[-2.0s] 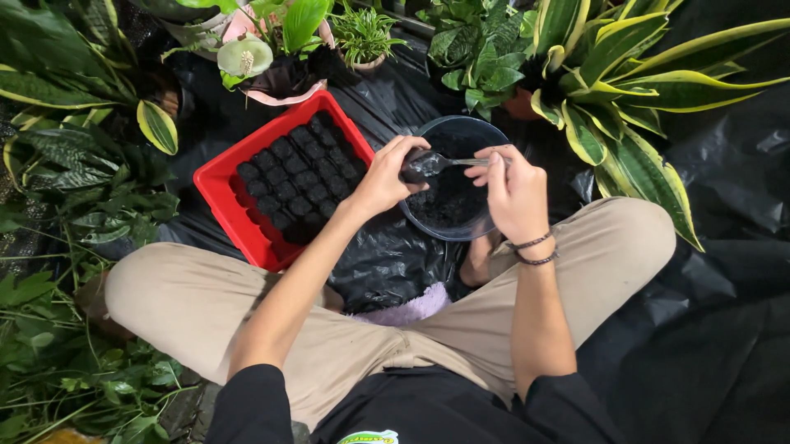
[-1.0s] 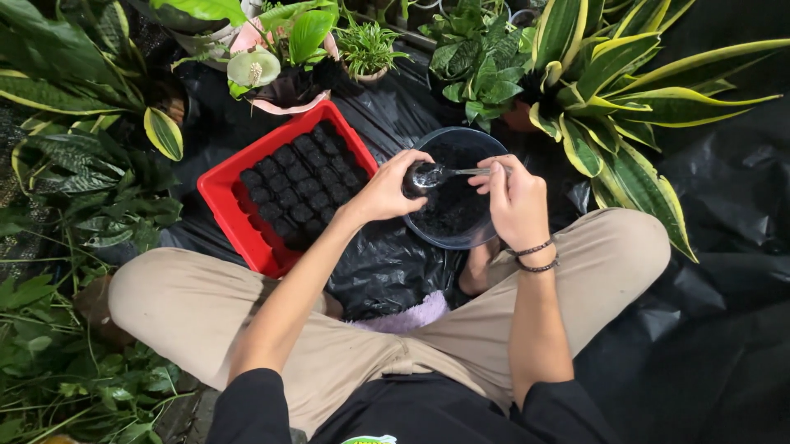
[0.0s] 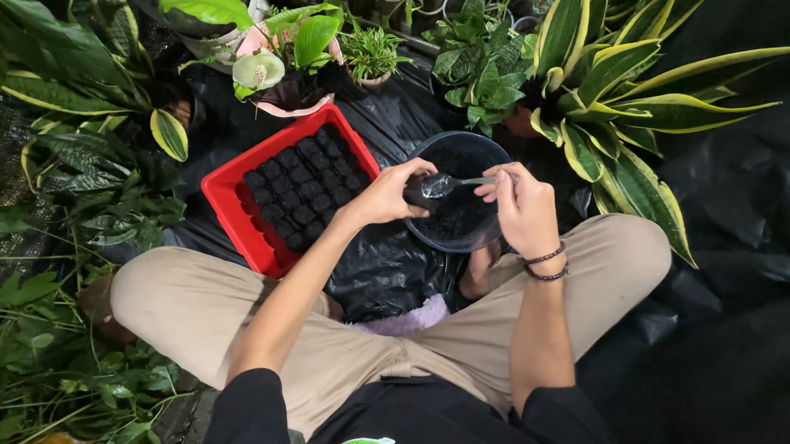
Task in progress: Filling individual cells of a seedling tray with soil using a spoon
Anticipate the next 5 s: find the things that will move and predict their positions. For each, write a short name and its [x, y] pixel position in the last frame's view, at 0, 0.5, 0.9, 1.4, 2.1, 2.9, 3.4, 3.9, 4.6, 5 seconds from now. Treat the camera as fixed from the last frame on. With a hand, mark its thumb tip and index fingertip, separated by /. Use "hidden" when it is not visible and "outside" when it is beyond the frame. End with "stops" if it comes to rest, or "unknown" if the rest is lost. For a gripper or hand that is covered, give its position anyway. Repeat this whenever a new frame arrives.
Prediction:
metal spoon: [465, 181] [464, 185] [466, 184] [470, 184] [482, 183] hidden hidden [463, 185] [491, 173] [483, 172]
small black seedling pot: [421, 191] [423, 195] [422, 192] [423, 189] [403, 177] [400, 172] [404, 174] [403, 177] [421, 184] [425, 181]
left hand: [426, 216]/[438, 170] [427, 221]/[440, 176] [424, 218]/[437, 174] [427, 214]/[433, 171] [418, 201]/[418, 154] [415, 193]/[410, 151] [417, 197]/[414, 152] [414, 198]/[413, 155] [431, 204]/[437, 162] [434, 203]/[439, 161]
right hand: [502, 173]/[485, 177] [505, 173]/[487, 179] [503, 174]/[487, 178] [504, 174]/[488, 178] [494, 177]/[491, 176] [464, 175]/[458, 178] [456, 177]/[451, 177] [476, 174]/[465, 180] [528, 179]/[507, 173] [512, 192]/[491, 178]

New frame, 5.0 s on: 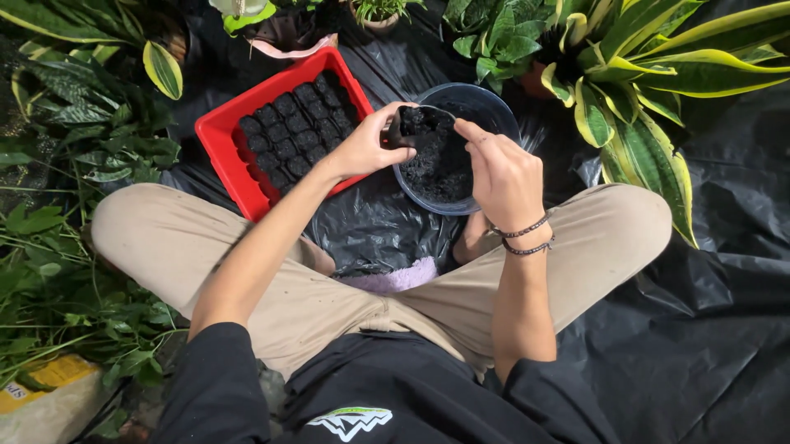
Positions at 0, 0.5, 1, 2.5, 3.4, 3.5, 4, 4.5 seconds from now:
metal spoon: [452, 116] [465, 106] [450, 129] [446, 142] [446, 141] [450, 141] [478, 120] [458, 142]
small black seedling pot: [404, 130] [401, 129] [405, 137] [407, 144] [407, 148] [409, 148] [398, 137] [389, 124]
left hand: [411, 154]/[419, 108] [414, 155]/[417, 106] [412, 165]/[424, 114] [417, 170]/[421, 124] [415, 174]/[425, 126] [414, 175]/[426, 126] [411, 162]/[416, 114] [397, 156]/[401, 97]
right hand: [481, 140]/[461, 124] [502, 135]/[481, 121] [487, 139]/[468, 133] [485, 139]/[470, 137] [482, 136]/[468, 137] [489, 137]/[472, 136] [530, 121]/[508, 119] [472, 138]/[471, 136]

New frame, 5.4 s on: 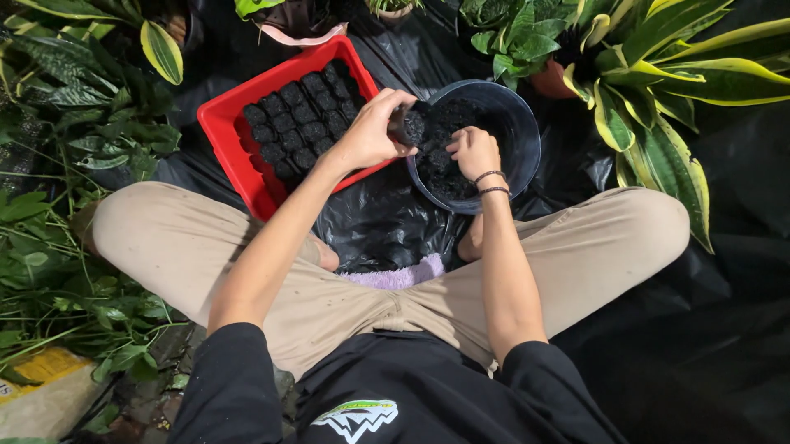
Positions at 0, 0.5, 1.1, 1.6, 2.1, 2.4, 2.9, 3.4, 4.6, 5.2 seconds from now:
metal spoon: [449, 144] [484, 130] [478, 105] [488, 94] [467, 127] [465, 134] stops
small black seedling pot: [407, 126] [410, 127] [425, 117] [423, 116] [422, 126] [420, 130] [422, 135] [424, 133] [422, 137] [422, 145]
left hand: [413, 157]/[416, 106] [419, 158]/[417, 109] [444, 151]/[437, 109] [441, 152]/[438, 101] [420, 151]/[439, 104] [423, 149]/[438, 108] [428, 162]/[441, 109] [429, 159]/[443, 105] [430, 161]/[443, 115] [419, 173]/[438, 122]
right hand: [464, 133]/[452, 139] [529, 121]/[509, 125] [515, 134]/[495, 114] [531, 138]/[511, 111] [513, 133]/[495, 127] stops

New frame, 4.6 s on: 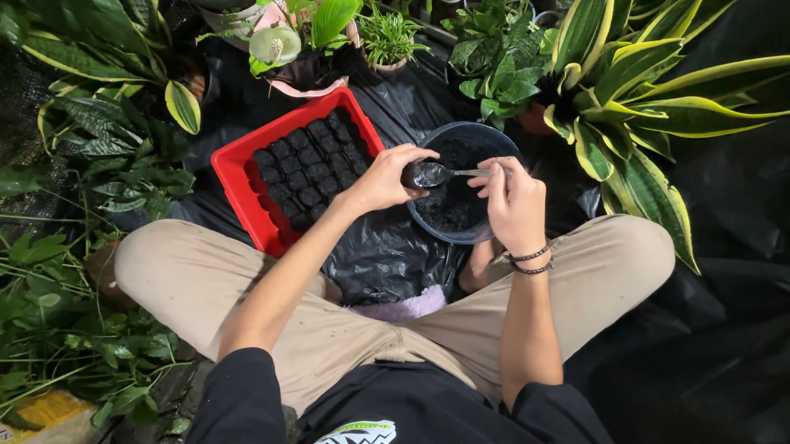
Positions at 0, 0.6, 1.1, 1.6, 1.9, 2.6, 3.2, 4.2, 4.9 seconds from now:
metal spoon: [458, 173] [461, 173] [462, 170] [467, 170] [462, 173] [465, 175] [464, 178] [505, 152] [480, 163]
small black seedling pot: [418, 175] [418, 183] [420, 179] [421, 175] [422, 178] [423, 180] [422, 182] [407, 170] [398, 160]
left hand: [426, 197]/[437, 155] [416, 208]/[433, 162] [421, 206]/[434, 158] [421, 204]/[431, 156] [425, 204]/[434, 158] [421, 206]/[434, 160] [421, 210]/[438, 161] [411, 197]/[419, 148] [415, 188]/[412, 139]
right hand: [497, 167]/[482, 167] [499, 168]/[484, 166] [501, 167]/[486, 166] [507, 167]/[491, 166] [499, 169]/[483, 170] [501, 168]/[484, 171] [503, 167]/[485, 170] [550, 155]/[532, 151] [447, 175]/[446, 172]

